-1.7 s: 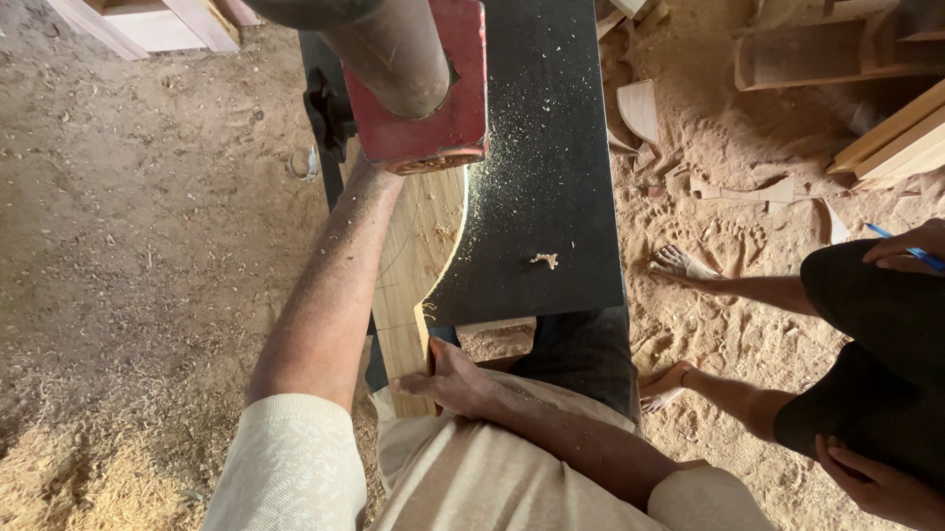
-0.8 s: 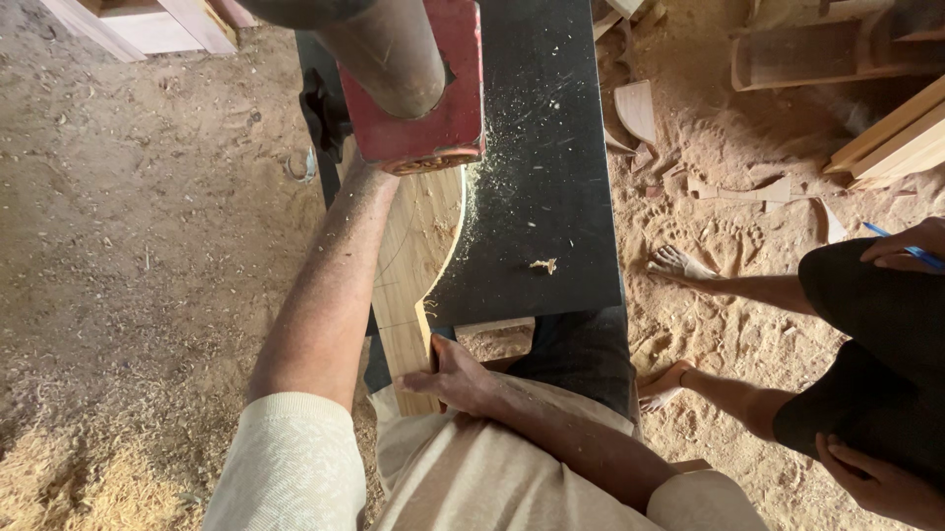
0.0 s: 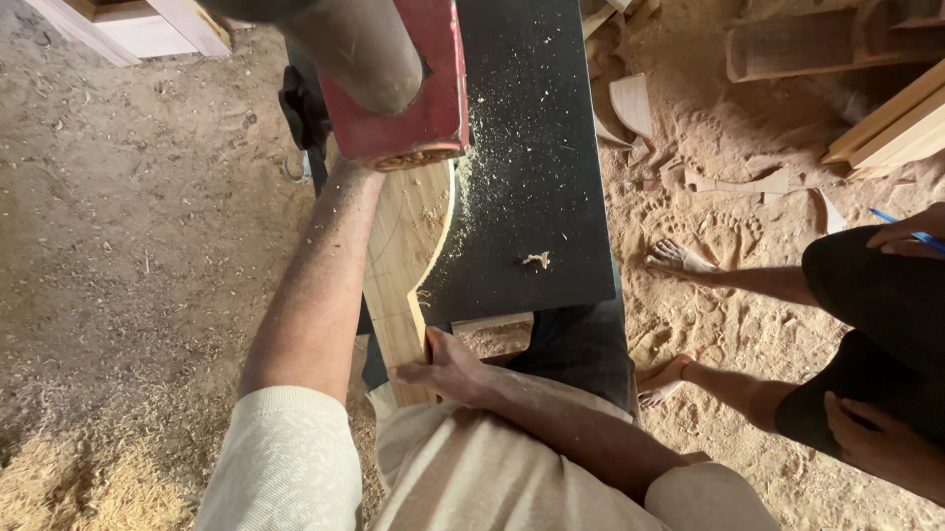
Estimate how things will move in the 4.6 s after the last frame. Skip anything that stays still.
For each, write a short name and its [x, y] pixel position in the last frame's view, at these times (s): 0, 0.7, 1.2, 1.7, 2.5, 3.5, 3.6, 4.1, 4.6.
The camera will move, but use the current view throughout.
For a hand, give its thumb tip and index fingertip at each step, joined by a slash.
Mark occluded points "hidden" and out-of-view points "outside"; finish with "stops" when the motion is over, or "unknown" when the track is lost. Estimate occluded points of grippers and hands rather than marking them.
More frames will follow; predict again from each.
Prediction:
curved wooden board: [409, 215] [406, 222] [404, 214] [405, 259] [372, 265] [472, 235] [473, 232] [472, 224] [471, 222]
left hand: [398, 66]/[369, 38] [390, 73]/[359, 54] [391, 73]/[368, 52] [398, 181]/[367, 139] [379, 358]/[313, 304] [410, 185]/[376, 147] [412, 183]/[380, 145] [417, 170]/[387, 128] [417, 163]/[385, 124]
right hand: [393, 373]/[406, 352] [387, 377]/[405, 358] [390, 368]/[411, 356] [448, 388]/[451, 358] [410, 401]/[410, 386] [538, 195]/[544, 195] [538, 188]/[546, 191] stops

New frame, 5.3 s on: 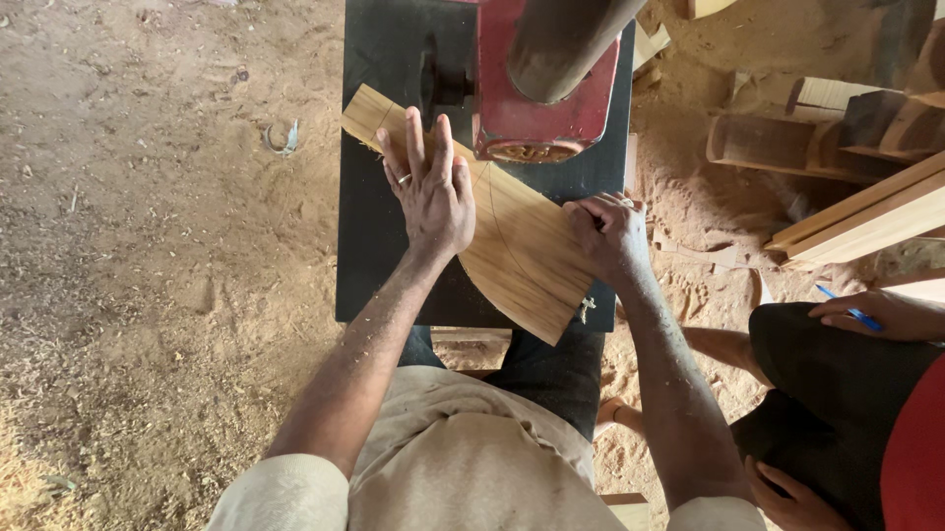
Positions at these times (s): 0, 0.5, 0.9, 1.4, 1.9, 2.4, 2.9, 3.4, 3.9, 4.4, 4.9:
curved wooden board: [499, 230] [499, 224] [504, 227] [501, 224] [498, 221] [495, 218] [496, 216] [499, 214] [496, 211] stops
left hand: [460, 161]/[441, 118] [458, 163]/[439, 115] [456, 166]/[440, 113] [459, 160]/[444, 118] [460, 153]/[445, 106] [461, 147]/[449, 106] [462, 149]/[448, 103] [463, 144]/[453, 91] [472, 152]/[450, 87] [468, 146]/[450, 82] [469, 143]/[449, 78]
right hand: [568, 208]/[572, 215] [567, 204]/[571, 207] [570, 198]/[574, 204] [569, 198]/[575, 205] [567, 200]/[571, 208] [568, 198]/[574, 209] [568, 193]/[570, 203] [568, 191]/[574, 201] [568, 189]/[573, 199] stops

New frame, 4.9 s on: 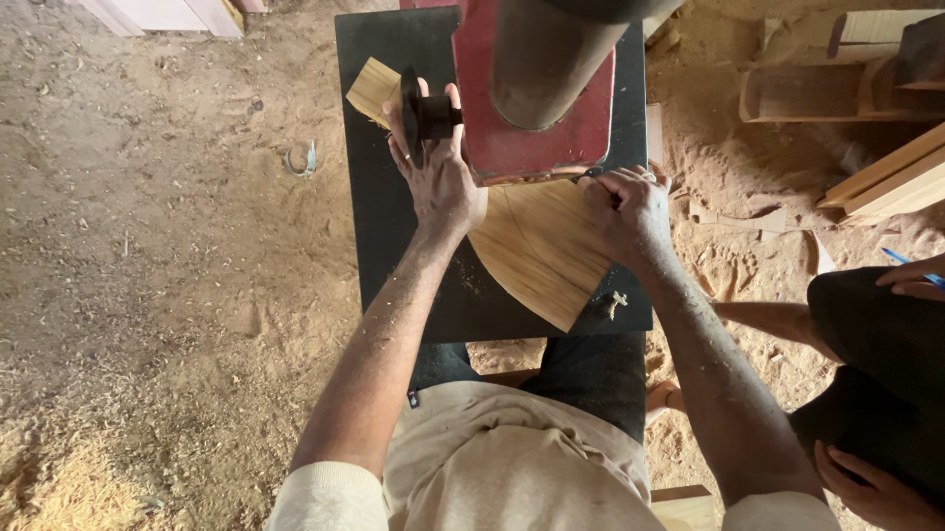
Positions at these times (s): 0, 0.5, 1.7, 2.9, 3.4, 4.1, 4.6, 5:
curved wooden board: [511, 212] [510, 208] [509, 204] [507, 198] [504, 195] stops
left hand: [478, 150]/[449, 88] [491, 155]/[448, 84] [494, 144]/[454, 69] [489, 105]/[469, 56] [487, 101]/[470, 48] [479, 90]/[472, 34] [480, 91]/[472, 32] [491, 84]/[474, 26]

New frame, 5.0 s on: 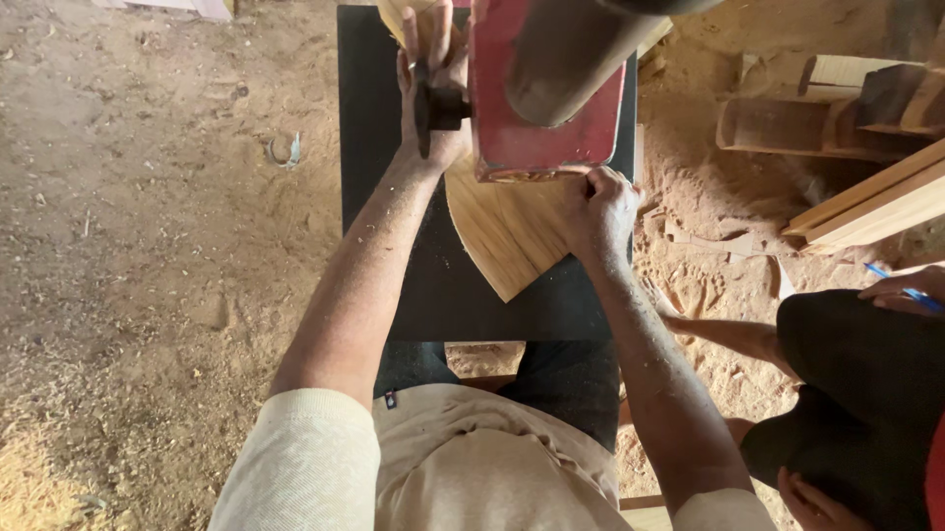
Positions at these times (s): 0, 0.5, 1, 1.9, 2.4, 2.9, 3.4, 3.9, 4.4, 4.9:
left hand: [488, 79]/[477, 19] [474, 70]/[460, 14] [465, 160]/[437, 123] [465, 150]/[442, 110] [466, 141]/[448, 101] [467, 136]/[457, 101] [468, 132]/[460, 96] [470, 132]/[462, 92] [471, 132]/[467, 86] [480, 123]/[461, 71]
right hand: [577, 173]/[571, 177] [550, 184]/[562, 167] [553, 181]/[561, 159] [555, 179]/[562, 175] [558, 176]/[563, 175] [555, 175]/[563, 175] [555, 174]/[565, 184] [551, 175]/[562, 172] [551, 176]/[561, 169] [559, 179]/[561, 174]

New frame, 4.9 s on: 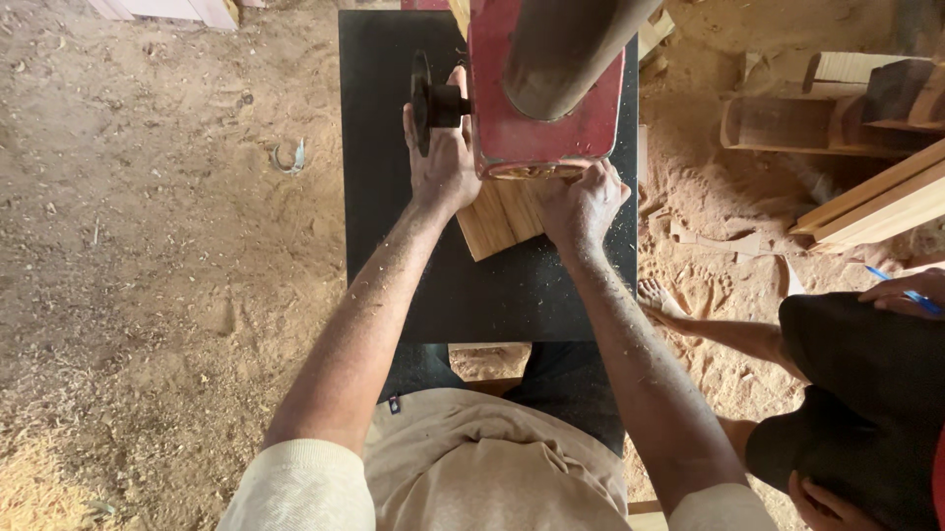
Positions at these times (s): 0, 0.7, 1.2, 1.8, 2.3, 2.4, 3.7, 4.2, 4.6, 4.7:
curved wooden board: [503, 192] [503, 195] [498, 198] [493, 199] [491, 203] [490, 204] [473, 195] [469, 189] stops
left hand: [478, 121]/[458, 70] [503, 139]/[467, 67] [501, 122]/[469, 57] [499, 102]/[482, 48] [508, 114]/[488, 46] [506, 110]/[490, 45] [496, 106]/[490, 45] stops
right hand: [559, 175]/[561, 170] [558, 169]/[568, 147] [553, 176]/[572, 163] [551, 177]/[569, 164] [551, 175]/[577, 155] [554, 174]/[579, 151] [548, 164]/[576, 153] stops

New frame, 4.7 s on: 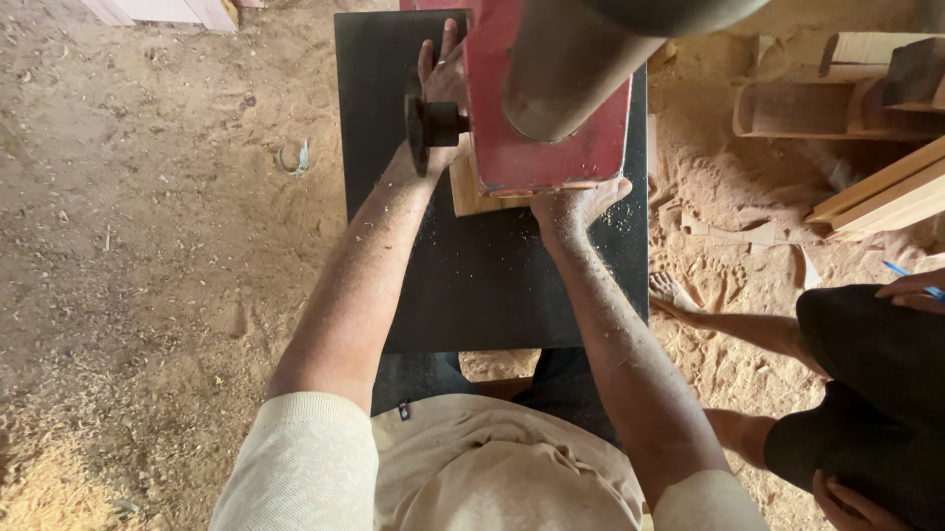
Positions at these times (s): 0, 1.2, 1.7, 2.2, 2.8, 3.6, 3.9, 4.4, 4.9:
curved wooden board: [468, 184] [474, 171] stops
left hand: [496, 93]/[489, 39] [515, 90]/[502, 9] [515, 80]/[504, 11] [510, 90]/[504, 13] [505, 76]/[503, 8] [500, 100]/[497, 18] [502, 99]/[500, 13] [502, 92]/[504, 16] [505, 79]/[510, 20]
right hand: [552, 154]/[582, 144] [545, 152]/[583, 138] [537, 148]/[576, 130] [521, 162]/[557, 133] [519, 159]/[555, 127] [519, 152]/[557, 117] [519, 151]/[558, 115] [518, 150]/[558, 111] [518, 137]/[562, 100]

